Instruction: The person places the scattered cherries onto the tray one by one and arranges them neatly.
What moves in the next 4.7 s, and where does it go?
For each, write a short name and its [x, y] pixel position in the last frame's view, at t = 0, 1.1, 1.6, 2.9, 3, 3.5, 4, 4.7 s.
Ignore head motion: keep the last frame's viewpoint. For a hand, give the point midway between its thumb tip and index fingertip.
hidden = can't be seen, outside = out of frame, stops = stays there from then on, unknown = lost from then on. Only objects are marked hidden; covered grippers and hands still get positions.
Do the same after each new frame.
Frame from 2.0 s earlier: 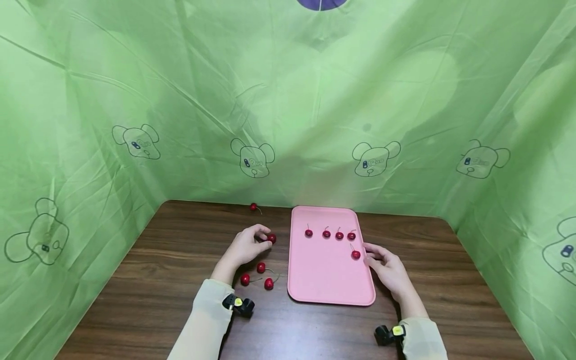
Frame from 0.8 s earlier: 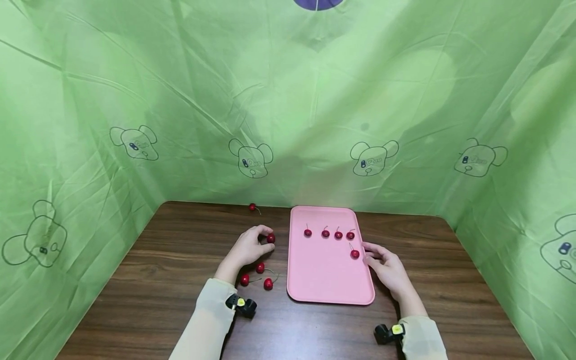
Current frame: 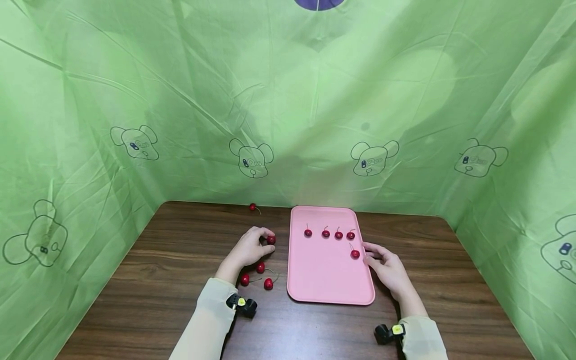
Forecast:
red cherry: [271, 240] [269, 240] [269, 239] [301, 226] [305, 226] [324, 230] [333, 237] [341, 250]
left hand: [272, 244] [270, 244] [270, 241] [301, 229] [306, 229] [325, 232] [335, 241] [342, 256]

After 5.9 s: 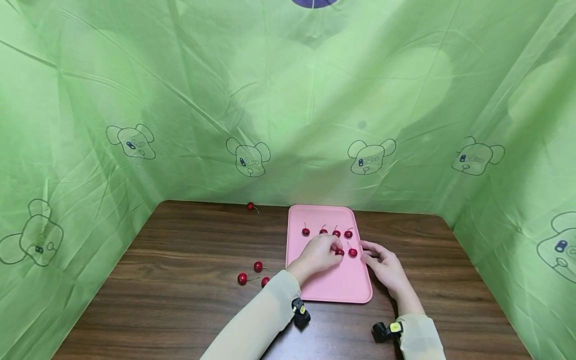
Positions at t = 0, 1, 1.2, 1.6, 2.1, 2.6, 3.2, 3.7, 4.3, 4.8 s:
left hand: [340, 255] [337, 243] [334, 237] [321, 232] [294, 231] [268, 234] [252, 244] [260, 260] [261, 265] [261, 266]

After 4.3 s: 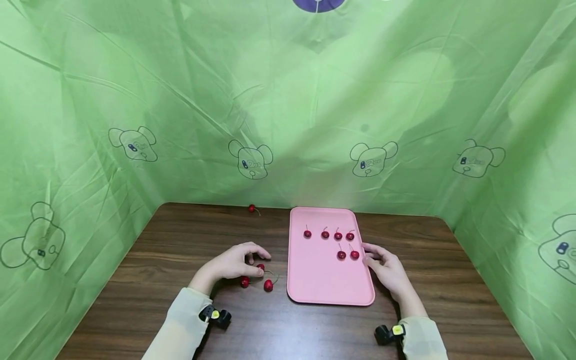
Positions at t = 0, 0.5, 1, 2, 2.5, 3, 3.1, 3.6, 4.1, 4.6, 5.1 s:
red cherry: [260, 268] [260, 266] [260, 263] [256, 258] [256, 259] [257, 260] [257, 258] [256, 257] [254, 254] [256, 246] [263, 237]
left hand: [263, 268] [263, 269] [262, 266] [256, 260] [254, 261] [255, 263] [255, 262] [254, 261] [254, 259] [256, 249] [263, 241]

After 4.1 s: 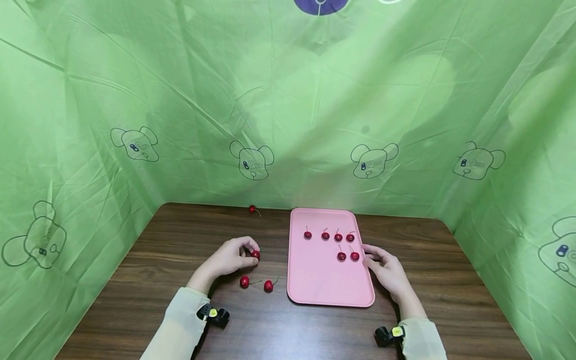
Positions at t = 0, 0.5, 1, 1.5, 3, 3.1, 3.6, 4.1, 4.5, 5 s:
red cherry: [255, 255] [256, 246] [263, 238] [291, 232] [325, 253] stops
left hand: [255, 259] [256, 249] [264, 241] [291, 235] [326, 256] [326, 256] [321, 249] [284, 241] [264, 247] [252, 264]

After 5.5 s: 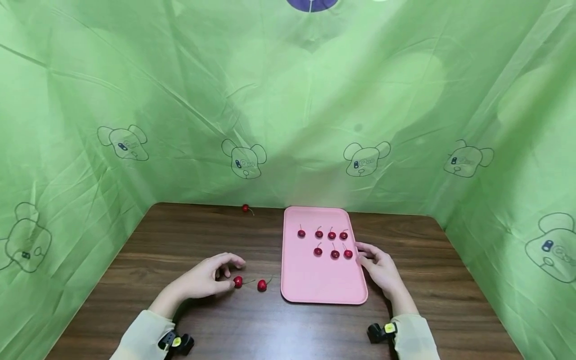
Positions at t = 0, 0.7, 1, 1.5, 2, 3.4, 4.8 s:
red cherry: [238, 282] [237, 283] [237, 283] [237, 282] [236, 282] [245, 255] [295, 241]
left hand: [236, 277] [233, 287] [234, 286] [234, 286] [234, 287] [244, 261] [294, 245]

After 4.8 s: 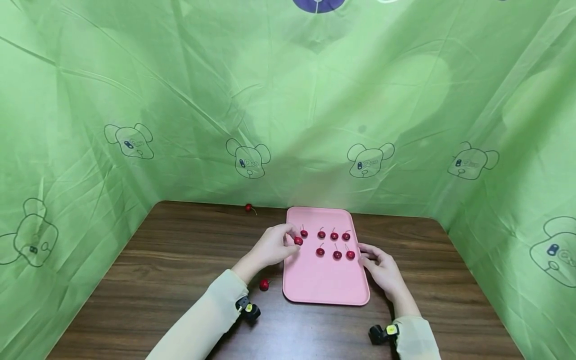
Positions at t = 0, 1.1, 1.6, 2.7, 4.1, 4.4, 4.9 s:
red cherry: [298, 241] [305, 250] stops
left hand: [297, 245] [304, 253] [304, 254] [302, 251] [268, 253] [265, 256] [264, 264]

